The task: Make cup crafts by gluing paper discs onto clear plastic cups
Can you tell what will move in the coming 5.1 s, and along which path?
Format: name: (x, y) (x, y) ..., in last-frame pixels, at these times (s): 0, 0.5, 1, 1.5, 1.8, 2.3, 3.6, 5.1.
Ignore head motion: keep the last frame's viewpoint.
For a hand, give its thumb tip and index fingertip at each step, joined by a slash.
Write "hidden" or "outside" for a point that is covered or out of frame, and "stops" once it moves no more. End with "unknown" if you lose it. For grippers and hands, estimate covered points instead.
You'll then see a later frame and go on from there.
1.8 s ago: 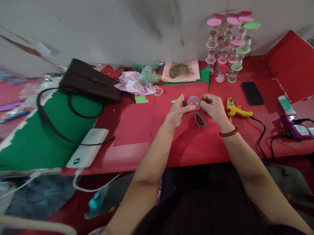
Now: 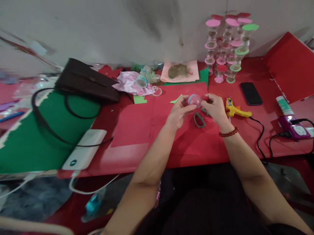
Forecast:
left hand: (197, 106)/(189, 99) (191, 103)/(187, 96) (187, 101)/(187, 97) (189, 100)/(186, 99) (190, 101)/(187, 102) (187, 96)/(183, 92) (192, 100)/(186, 94) (192, 103)/(187, 94)
right hand: (201, 103)/(204, 104) (201, 97)/(204, 100) (200, 97)/(204, 100) (202, 101)/(206, 103) (200, 101)/(204, 103) (201, 101)/(204, 103) (197, 102)/(197, 105) (195, 102)/(193, 103)

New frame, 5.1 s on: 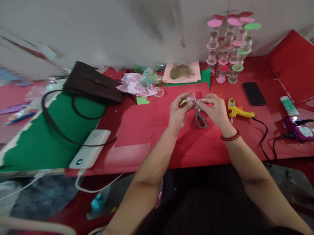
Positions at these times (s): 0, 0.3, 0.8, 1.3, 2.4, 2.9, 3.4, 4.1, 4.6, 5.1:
clear plastic cup with red paper piece: (192, 100) (192, 100) (193, 101) (191, 100) (191, 100) (189, 101) (185, 100) (190, 101) (190, 101) (193, 101)
left hand: (194, 103)/(189, 95) (195, 105)/(190, 96) (195, 104)/(191, 96) (193, 103)/(189, 95) (194, 103)/(188, 96) (190, 102)/(185, 96) (184, 100)/(178, 93) (194, 104)/(183, 89) (196, 105)/(188, 91) (199, 107)/(190, 93)
right hand: (197, 102)/(195, 104) (197, 104)/(195, 107) (198, 102)/(196, 107) (197, 102)/(194, 105) (198, 100)/(197, 104) (197, 100)/(197, 104) (188, 110)/(192, 115) (195, 103)/(192, 98) (198, 102)/(195, 103) (199, 100)/(200, 102)

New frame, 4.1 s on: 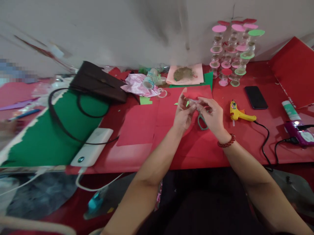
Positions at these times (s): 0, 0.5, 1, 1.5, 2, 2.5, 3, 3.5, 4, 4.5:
clear plastic cup with red paper piece: (193, 102) (194, 103) (196, 103) (195, 103) (194, 102) (197, 106) (194, 108) (196, 108) stops
left hand: (196, 105)/(187, 91) (199, 106)/(191, 92) (202, 108)/(193, 95) (200, 107)/(193, 91) (193, 100)/(191, 100) (194, 100)/(196, 104) (195, 99)/(195, 108) stops
right hand: (198, 105)/(195, 100) (200, 104)/(198, 105) (202, 102)/(203, 104) (216, 95)/(214, 98) (206, 98)/(205, 101) (203, 103)/(198, 97) (199, 106)/(194, 107) (203, 105)/(199, 107) (200, 106)/(196, 106) (202, 107)/(198, 108)

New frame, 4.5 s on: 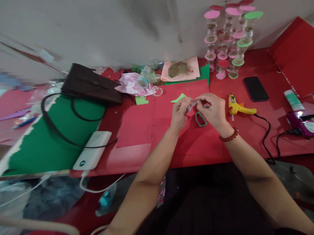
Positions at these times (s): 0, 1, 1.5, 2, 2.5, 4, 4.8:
clear plastic cup with red paper piece: (192, 106) (191, 98) (191, 99) (192, 98) (196, 98) (196, 100) (200, 96)
left hand: (190, 97)/(192, 104) (192, 99)/(188, 91) (193, 100)/(186, 93) (190, 97)/(188, 97) (195, 100)/(192, 99) (187, 100)/(191, 99) (184, 98)/(186, 99)
right hand: (198, 103)/(194, 104) (203, 98)/(198, 98) (194, 100)/(193, 99) (192, 100)/(195, 89) (196, 97)/(199, 97) (197, 99)/(202, 98) (199, 96)/(206, 91)

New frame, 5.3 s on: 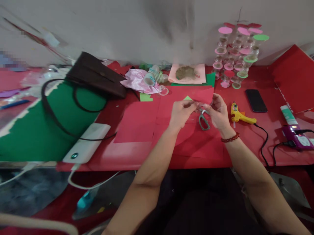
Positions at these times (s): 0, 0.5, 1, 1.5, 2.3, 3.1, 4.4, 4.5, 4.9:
clear plastic cup with red paper piece: (203, 103) (201, 103) (211, 101) (205, 101) (209, 102) (205, 101) (202, 105) stops
left hand: (200, 102)/(199, 106) (197, 105)/(196, 109) (189, 102)/(191, 103) (200, 102)/(199, 103) (191, 99)/(189, 94) (195, 106)/(196, 103) (200, 101)/(199, 101) (197, 100)/(197, 103) (199, 107)/(200, 99)
right hand: (202, 105)/(209, 96) (201, 105)/(208, 97) (211, 99)/(216, 101) (206, 103)/(211, 96) (212, 100)/(213, 100) (203, 106)/(207, 99) (201, 105)/(204, 100) (202, 105)/(203, 101) (200, 106)/(200, 101)

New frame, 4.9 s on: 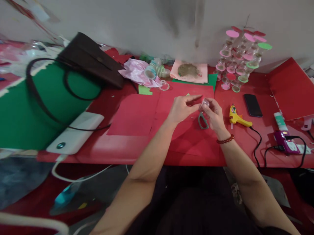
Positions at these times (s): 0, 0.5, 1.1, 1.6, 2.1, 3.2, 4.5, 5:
left hand: (201, 106)/(203, 98) (199, 106)/(202, 97) (198, 101)/(196, 107) (187, 99)/(188, 95) (202, 101)/(204, 99) (201, 105)/(205, 104) stops
right hand: (202, 105)/(202, 101) (198, 107)/(199, 102) (199, 105)/(199, 101) (213, 97)/(209, 99) (208, 101)/(207, 99) (204, 101)/(203, 107) stops

